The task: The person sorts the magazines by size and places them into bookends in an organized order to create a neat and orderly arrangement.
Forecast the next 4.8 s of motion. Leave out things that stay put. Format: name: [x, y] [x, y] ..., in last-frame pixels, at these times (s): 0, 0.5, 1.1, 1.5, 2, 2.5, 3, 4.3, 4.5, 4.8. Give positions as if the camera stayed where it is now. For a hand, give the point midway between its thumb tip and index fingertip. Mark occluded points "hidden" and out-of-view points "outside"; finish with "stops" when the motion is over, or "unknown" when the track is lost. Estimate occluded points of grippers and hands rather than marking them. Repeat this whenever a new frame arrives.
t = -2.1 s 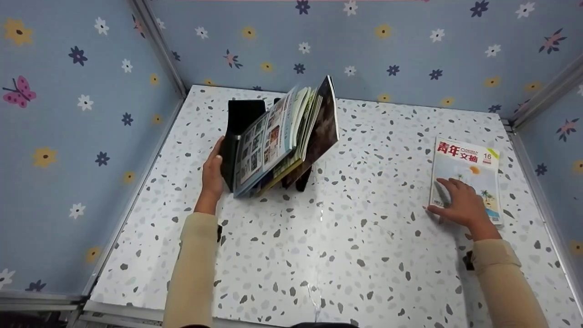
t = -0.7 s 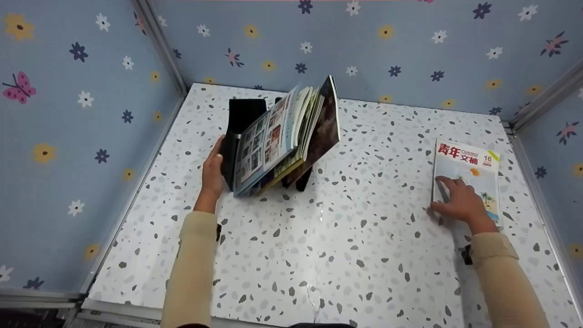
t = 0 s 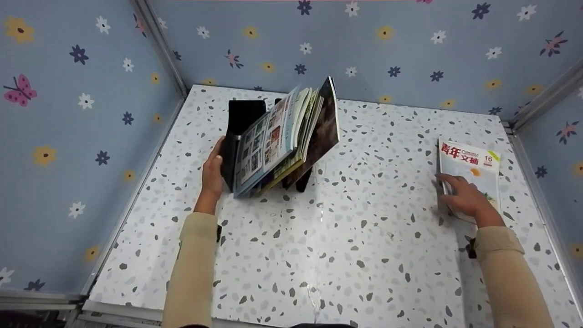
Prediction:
magazine with white front, red Chinese title and dark back cover: [469, 179] [469, 179] [472, 179] [473, 178] [476, 178] [476, 176] [470, 169] [412, 134] [402, 133] [393, 126]
right hand: [430, 182] [428, 179] [435, 173] [436, 171] [444, 168] [451, 168] [461, 166] [419, 145] [411, 144] [401, 141]

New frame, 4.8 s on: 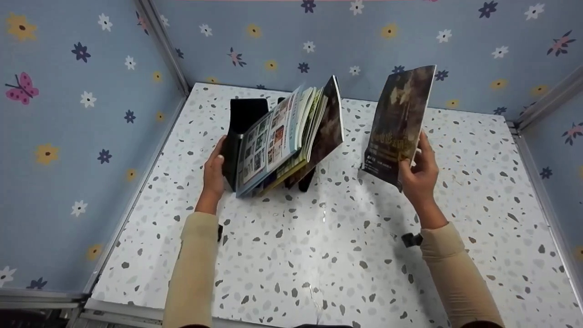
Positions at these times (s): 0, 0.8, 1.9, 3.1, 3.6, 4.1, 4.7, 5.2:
magazine with white front, red Chinese title and dark back cover: [398, 126] [367, 100] [336, 83] [318, 93] [309, 91] [311, 103] [313, 116] [314, 121]
right hand: [406, 141] [377, 132] [340, 121] [312, 132] [308, 126] [306, 130] [306, 138] [307, 143]

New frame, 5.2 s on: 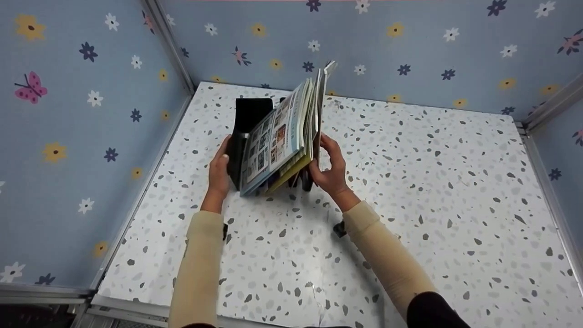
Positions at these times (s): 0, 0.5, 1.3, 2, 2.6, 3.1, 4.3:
magazine with white front, red Chinese title and dark back cover: [319, 120] [321, 122] [328, 123] [330, 124] [330, 124] [322, 124] [332, 124]
right hand: [311, 143] [312, 141] [318, 135] [319, 129] [319, 129] [314, 131] [319, 144]

